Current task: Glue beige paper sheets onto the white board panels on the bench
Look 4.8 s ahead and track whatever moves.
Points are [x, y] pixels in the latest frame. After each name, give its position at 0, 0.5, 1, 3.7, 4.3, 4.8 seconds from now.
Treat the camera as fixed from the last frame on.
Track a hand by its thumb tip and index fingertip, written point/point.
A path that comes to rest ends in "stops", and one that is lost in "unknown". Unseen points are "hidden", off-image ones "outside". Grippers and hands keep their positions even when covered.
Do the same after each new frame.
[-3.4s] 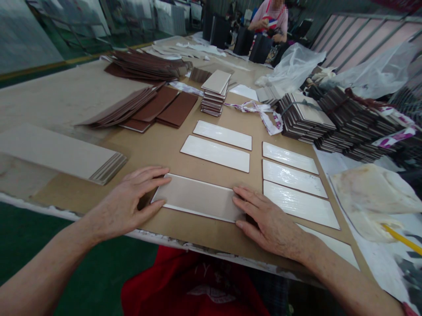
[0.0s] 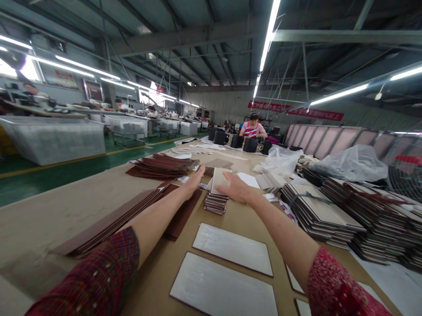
glossy white board panel: [223, 291] [223, 291] [223, 291] outside hidden outside
left hand: [204, 165]/[206, 170] [216, 170]/[226, 180] [219, 220]/[213, 201] outside unknown
right hand: [217, 187]/[221, 178] [215, 180]/[219, 179] [241, 211]/[239, 206] unknown

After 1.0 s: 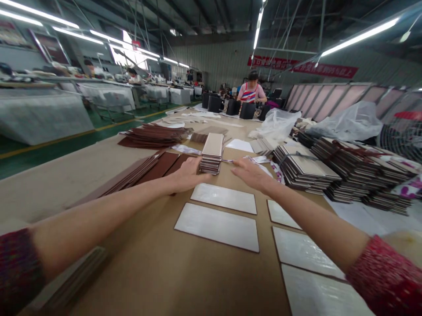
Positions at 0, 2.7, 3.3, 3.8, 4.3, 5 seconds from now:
glossy white board panel: [218, 226] outside outside outside outside [198, 315]
beige paper sheet: hidden [41, 290] outside [222, 307] outside outside
left hand: [212, 176]/[206, 162] outside/[81, 245] outside/[218, 293] outside/[136, 274] outside/[145, 265] outside/[145, 269]
right hand: [232, 168]/[231, 165] outside outside/[232, 297] outside/[273, 278] outside/[245, 282] outside/[240, 282]

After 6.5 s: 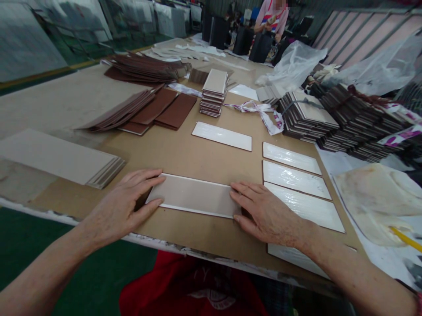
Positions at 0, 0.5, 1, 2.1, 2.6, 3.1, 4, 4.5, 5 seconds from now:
glossy white board panel: [196, 196] [198, 196] [202, 199] [233, 111] [219, 68] hidden hidden hidden hidden
beige paper sheet: [196, 194] [198, 195] [202, 197] [232, 115] [221, 71] [218, 79] stops
glossy white board panel: [222, 136] [222, 136] [222, 136] [222, 136] [222, 136] [222, 136] [199, 193] [201, 193] [204, 190]
left hand: [162, 201]/[166, 178] [170, 211]/[183, 194] [176, 224]/[184, 193] [154, 202]/[134, 169] unknown
right hand: [238, 217]/[230, 194] [223, 229]/[214, 201] [242, 226]/[236, 200] [273, 127]/[263, 113] [221, 78]/[225, 81] [228, 103]/[227, 103] [216, 198]/[207, 170] [238, 224]/[221, 211] [237, 224]/[221, 211]

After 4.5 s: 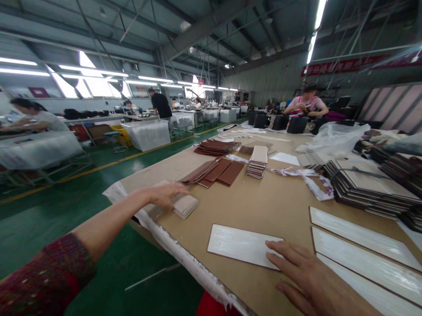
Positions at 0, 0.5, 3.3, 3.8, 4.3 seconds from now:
beige paper sheet: [177, 198] [179, 195] hidden [321, 218] [389, 189]

